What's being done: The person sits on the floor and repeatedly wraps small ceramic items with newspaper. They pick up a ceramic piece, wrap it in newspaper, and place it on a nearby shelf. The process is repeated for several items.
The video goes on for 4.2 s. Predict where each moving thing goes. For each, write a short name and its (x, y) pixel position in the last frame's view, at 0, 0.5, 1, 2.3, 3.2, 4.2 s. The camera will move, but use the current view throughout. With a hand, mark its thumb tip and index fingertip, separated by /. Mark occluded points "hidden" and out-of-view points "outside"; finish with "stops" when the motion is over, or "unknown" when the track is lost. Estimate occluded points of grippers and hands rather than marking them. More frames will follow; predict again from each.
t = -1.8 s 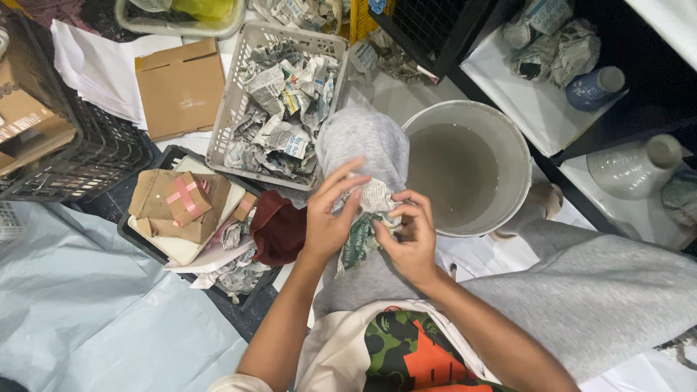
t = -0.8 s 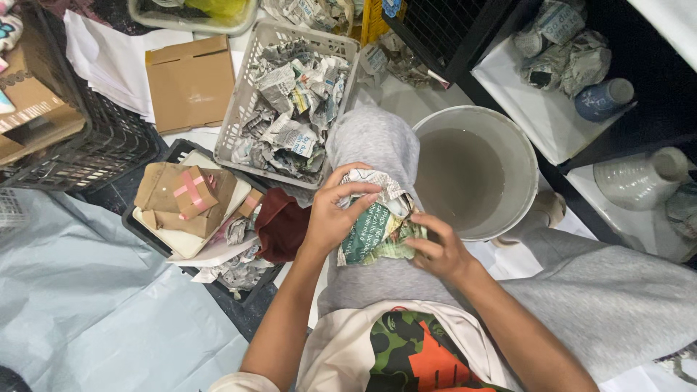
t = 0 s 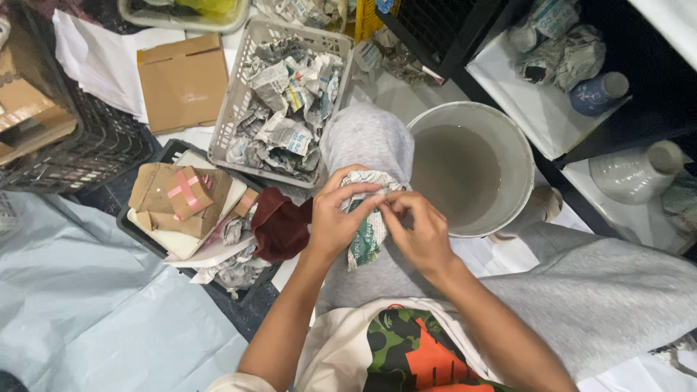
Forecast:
small ceramic piece wrapped in newspaper: (370, 203) (376, 201) (379, 204) (391, 213) (402, 232) (399, 220)
small newspaper piece with blue lettering: (286, 135) (286, 135) (286, 135) (286, 135) (286, 135) (266, 149)
left hand: (379, 201)/(377, 186) (378, 193)/(378, 182) (372, 199)/(374, 186) (376, 230)/(391, 214) (409, 239)/(392, 215) (263, 147)/(254, 140)
right hand: (383, 206)/(397, 203) (380, 245)/(372, 233) (375, 222)/(409, 195) (401, 206)/(398, 192) (415, 219)/(401, 207) (410, 196)/(405, 188)

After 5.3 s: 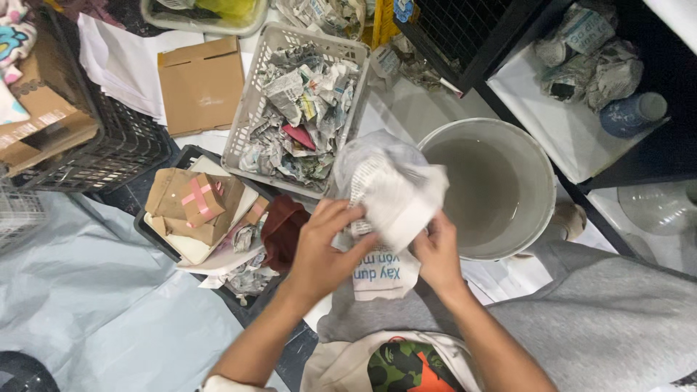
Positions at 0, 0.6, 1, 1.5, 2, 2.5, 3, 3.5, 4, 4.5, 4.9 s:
small ceramic piece wrapped in newspaper: (387, 226) (384, 232) (381, 222) (392, 238) (392, 251) (410, 263) (411, 280) (426, 272) (442, 274) (434, 264) (440, 260)
small newspaper piece with blue lettering: (392, 218) (380, 238) (380, 237) (395, 244) (399, 254) (420, 253) (414, 273) (431, 271) (449, 292) (439, 278) (445, 277)
left hand: (379, 236)/(368, 206) (399, 261)/(344, 181) (395, 253)/(347, 191) (379, 236)/(383, 228) (387, 240)/(395, 235) (346, 216)/(359, 226) (399, 303)/(414, 261) (429, 271)/(433, 239) (436, 302)/(452, 248) (427, 237)/(428, 218) (440, 232)/(458, 212)
right hand: (408, 219)/(404, 199) (408, 225)/(402, 202) (416, 232)/(403, 213) (408, 236)/(407, 216) (410, 287)/(386, 278) (433, 284)/(427, 260) (438, 278)/(418, 260) (449, 258)/(432, 234) (461, 241)/(448, 234) (459, 244)/(450, 231) (461, 236)/(456, 224)

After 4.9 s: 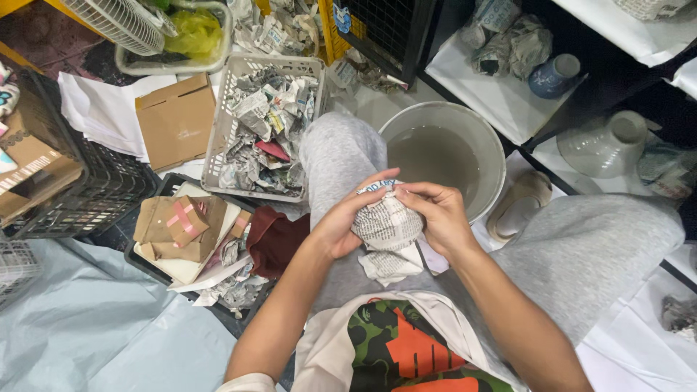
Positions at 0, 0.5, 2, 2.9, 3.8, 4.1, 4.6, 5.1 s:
small ceramic piece wrapped in newspaper: (388, 218) (385, 214) (343, 175) (376, 197) (381, 209) (385, 207) (403, 204) (404, 208)
small newspaper piece with blue lettering: (388, 226) (386, 221) (362, 199) (379, 195) (381, 209) (385, 207) (403, 204) (404, 208)
left hand: (379, 189)/(396, 171) (379, 191)/(394, 180) (338, 167)/(337, 147) (363, 187)/(369, 166) (371, 182)/(382, 170) (372, 183)/(388, 172) (392, 193)/(405, 179) (397, 195)/(403, 192)
right hand: (404, 194)/(398, 185) (397, 194)/(393, 184) (381, 233)/(378, 217) (387, 231)/(382, 183) (363, 248)/(369, 189) (377, 232)/(382, 190) (441, 176)/(399, 182) (418, 182)/(422, 183)

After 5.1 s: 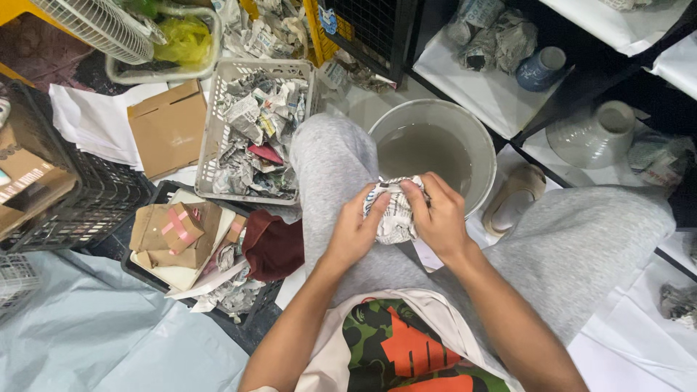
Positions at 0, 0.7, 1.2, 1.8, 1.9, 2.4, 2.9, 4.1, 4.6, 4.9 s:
small ceramic piece wrapped in newspaper: (393, 210) (424, 179) (487, 148) hidden hidden hidden hidden (503, 69) hidden hidden
small newspaper piece with blue lettering: (393, 210) (424, 179) (487, 148) hidden hidden hidden hidden (503, 69) hidden hidden
left hand: (386, 197)/(392, 194) (405, 170)/(413, 167) (460, 161)/(467, 151) (492, 51)/(502, 39) (496, 51)/(502, 40) (501, 60)/(504, 51) (503, 86)/(504, 78) (314, 111)/(308, 103) (273, 189)/(245, 184) (264, 181)/(242, 190)
right hand: (406, 184)/(411, 185) (440, 171)/(442, 158) (496, 156)/(498, 147) (515, 92)/(526, 89) (505, 101)/(517, 97) (492, 113)/(511, 103) (492, 115)/(530, 94) (374, 121)/(380, 102) (249, 146)/(244, 132) (245, 155)/(247, 140)

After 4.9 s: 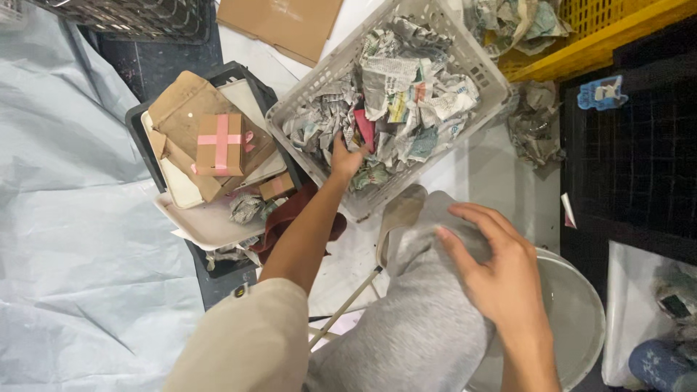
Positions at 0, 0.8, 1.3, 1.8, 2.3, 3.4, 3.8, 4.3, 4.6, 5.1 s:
large newspaper sheet with blue headline and photo: (325, 122) (339, 117) (360, 131) (367, 131) (350, 132) (387, 187) (389, 214) (489, 236) (483, 251) (452, 257)
left hand: (368, 147)/(338, 131) (339, 131)/(301, 112) (389, 165)/(377, 154) (376, 160)/(351, 125) (336, 133)/(320, 116) (325, 188)/(342, 167) (355, 235)/(343, 176) (401, 233)/(428, 158) (415, 233)/(414, 182) (415, 237)/(428, 221)
right hand: (441, 234)/(455, 208) (444, 229)/(458, 203) (447, 229)/(460, 201) (457, 232)/(469, 205) (466, 235)/(478, 208) (479, 206)/(466, 192) (574, 299)/(517, 271) outside/(670, 361) (641, 372)/(643, 352) (596, 366)/(573, 340)

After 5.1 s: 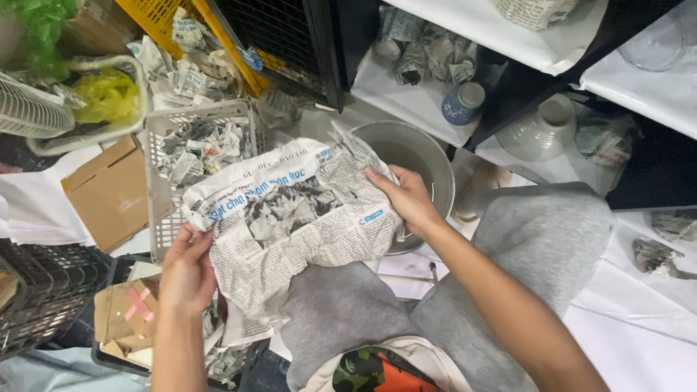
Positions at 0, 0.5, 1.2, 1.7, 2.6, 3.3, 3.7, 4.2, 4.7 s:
large newspaper sheet with blue headline and photo: (294, 216) (297, 219) (283, 235) (289, 244) (294, 240) (283, 254) (287, 255) (285, 261) (293, 247)
blue ceramic cup: (463, 103) (463, 103) (463, 103) (465, 98) (437, 105) (260, 287) (279, 295) (294, 317) (304, 283)
left hand: (208, 234)/(207, 219) (203, 229)/(208, 220) (207, 246)/(211, 241) (249, 285)/(245, 267) (260, 280)/(254, 263) (226, 300)/(244, 289) (237, 345)/(260, 316) (315, 331)/(307, 314) (323, 312)/(312, 303)
right hand: (371, 173)/(364, 176) (393, 170)/(386, 174) (429, 116)/(459, 88) (454, 96)/(482, 69) (421, 124)/(453, 83) (262, 320)/(255, 256) (280, 330)/(269, 266) (303, 329)/(287, 289) (377, 305)/(363, 280)

